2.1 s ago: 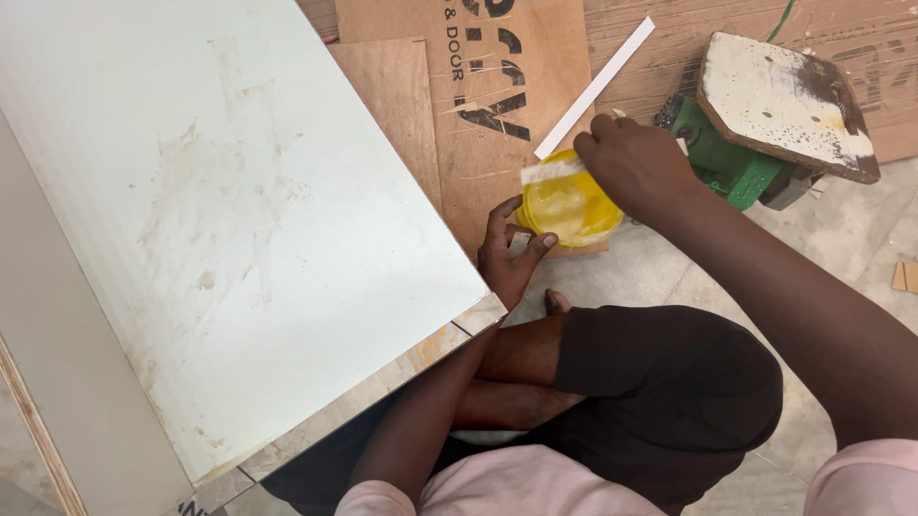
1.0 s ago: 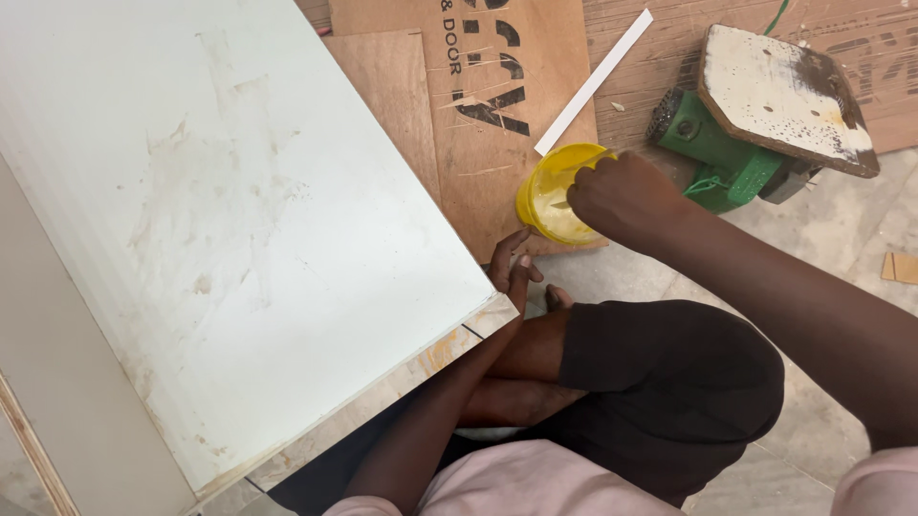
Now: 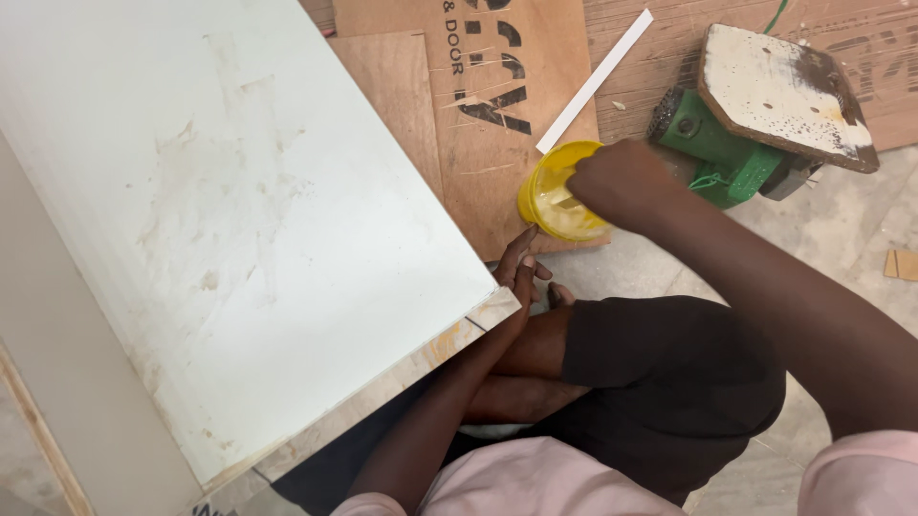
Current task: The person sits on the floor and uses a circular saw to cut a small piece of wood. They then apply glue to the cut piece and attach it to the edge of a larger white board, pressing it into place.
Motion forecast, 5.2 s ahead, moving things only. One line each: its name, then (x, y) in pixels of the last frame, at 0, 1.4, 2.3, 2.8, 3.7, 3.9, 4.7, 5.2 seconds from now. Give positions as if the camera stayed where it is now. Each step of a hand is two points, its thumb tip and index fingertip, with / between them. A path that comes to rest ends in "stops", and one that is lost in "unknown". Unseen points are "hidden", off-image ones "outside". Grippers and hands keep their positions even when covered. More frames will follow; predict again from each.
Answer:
glue-stained laminate spreader strip: (568, 201) (759, 292) (733, 350) (727, 348) (760, 306) (788, 292) (812, 281) (798, 285)
short white edge strip: hidden (590, 331) (621, 333) (620, 318) (662, 332) (658, 331) (677, 334) (675, 325)
left hand: (530, 261)/(530, 230) (591, 358)/(600, 320) (596, 356)/(617, 318) (592, 351)/(615, 287) (619, 375)/(624, 348) (617, 375)/(619, 350) (616, 373)/(620, 351) (612, 368)/(617, 346)
right hand: (598, 193)/(602, 194) (768, 313)/(770, 300) (755, 381)/(740, 350) (743, 379)/(736, 349) (763, 325)/(779, 335) (800, 324)/(813, 334) (821, 312)/(833, 318) (799, 313)/(820, 320)

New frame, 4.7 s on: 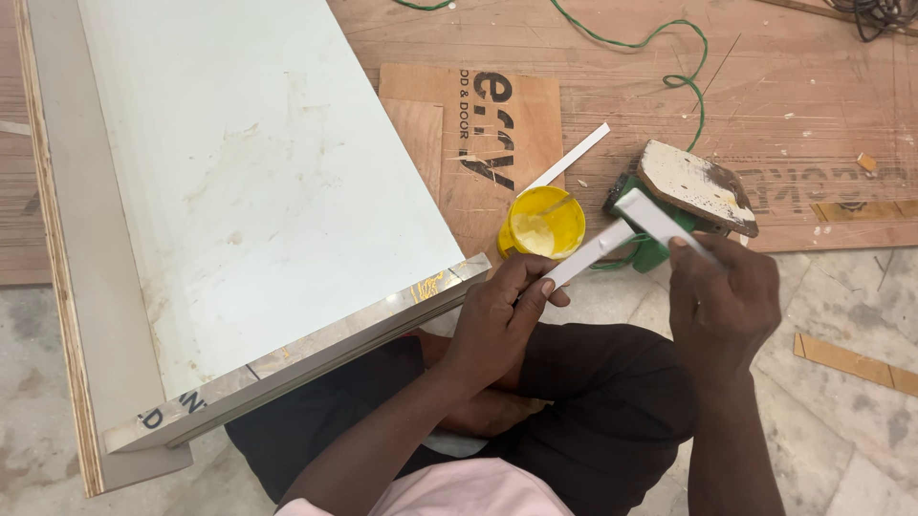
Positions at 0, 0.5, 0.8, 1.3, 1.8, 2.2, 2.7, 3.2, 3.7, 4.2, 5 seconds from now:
glue-stained laminate spreader strip: (666, 231) (656, 231) (652, 243) (669, 234) (657, 242) (646, 255) (626, 260) (613, 292) (658, 252) (619, 231) (632, 220)
short white edge strip: (587, 255) (585, 249) (579, 251) (574, 246) (572, 239) (582, 243) (589, 231) (592, 229) (576, 216) (586, 214) (589, 218)
left hand: (550, 282)/(554, 275) (547, 279)/(551, 272) (546, 276)/(551, 268) (539, 273)/(545, 265) (536, 273)/(545, 259) (542, 277)/(548, 264) (551, 277)/(555, 267) (546, 270)/(548, 263) (543, 259)/(543, 257) (554, 262)/(557, 252) (555, 265)/(557, 253)
right hand: (676, 254)/(678, 249) (662, 253)/(669, 248) (663, 268)/(665, 259) (678, 258)/(684, 252) (662, 265)/(673, 253) (644, 277)/(657, 262) (631, 277)/(634, 260) (622, 292)/(613, 276) (666, 281)/(673, 261) (629, 261)/(632, 240) (650, 248)/(644, 222)

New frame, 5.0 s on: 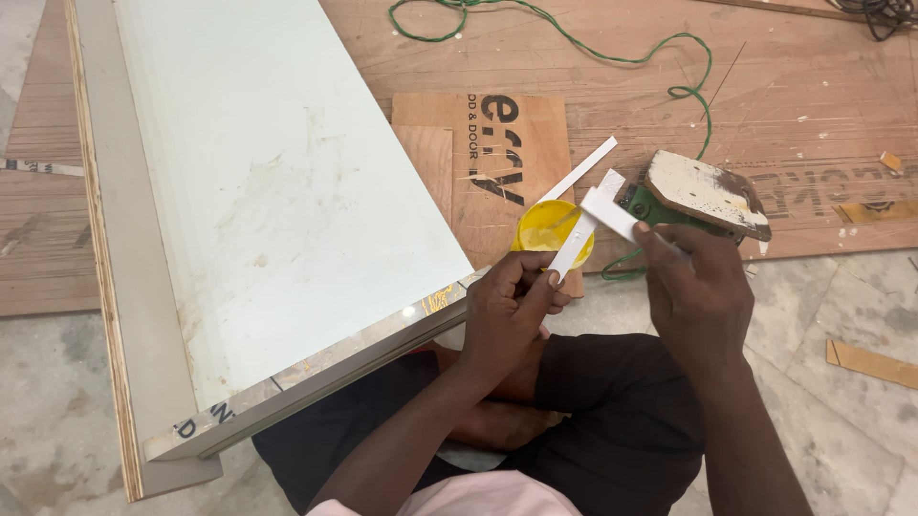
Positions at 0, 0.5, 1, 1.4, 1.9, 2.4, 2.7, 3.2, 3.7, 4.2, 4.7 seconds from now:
glue-stained laminate spreader strip: (627, 225) (641, 219) (645, 217) (638, 211) (638, 213) (634, 222) (643, 213) (616, 224) (612, 250) (648, 250) (630, 250)
short white edge strip: (585, 225) (584, 224) (577, 225) (574, 231) (572, 232) (569, 230) (568, 230) (567, 219) (575, 222) (558, 206) (573, 235)
left hand: (554, 273)/(556, 261) (549, 270)/(552, 259) (546, 269)/(550, 259) (544, 274)/(546, 262) (542, 275)/(545, 263) (535, 275)/(540, 263) (533, 273)/(540, 263) (532, 268)/(538, 254) (532, 269)/(535, 259) (541, 263)/(541, 268) (530, 260)/(543, 242)
right hand: (647, 252)/(638, 226) (663, 245)/(655, 222) (657, 244)/(656, 216) (661, 235)/(655, 213) (661, 234)/(654, 215) (657, 245)/(649, 224) (652, 238)/(655, 211) (633, 247)/(628, 224) (633, 266)/(620, 249) (607, 273)/(598, 265) (584, 287)/(582, 288)

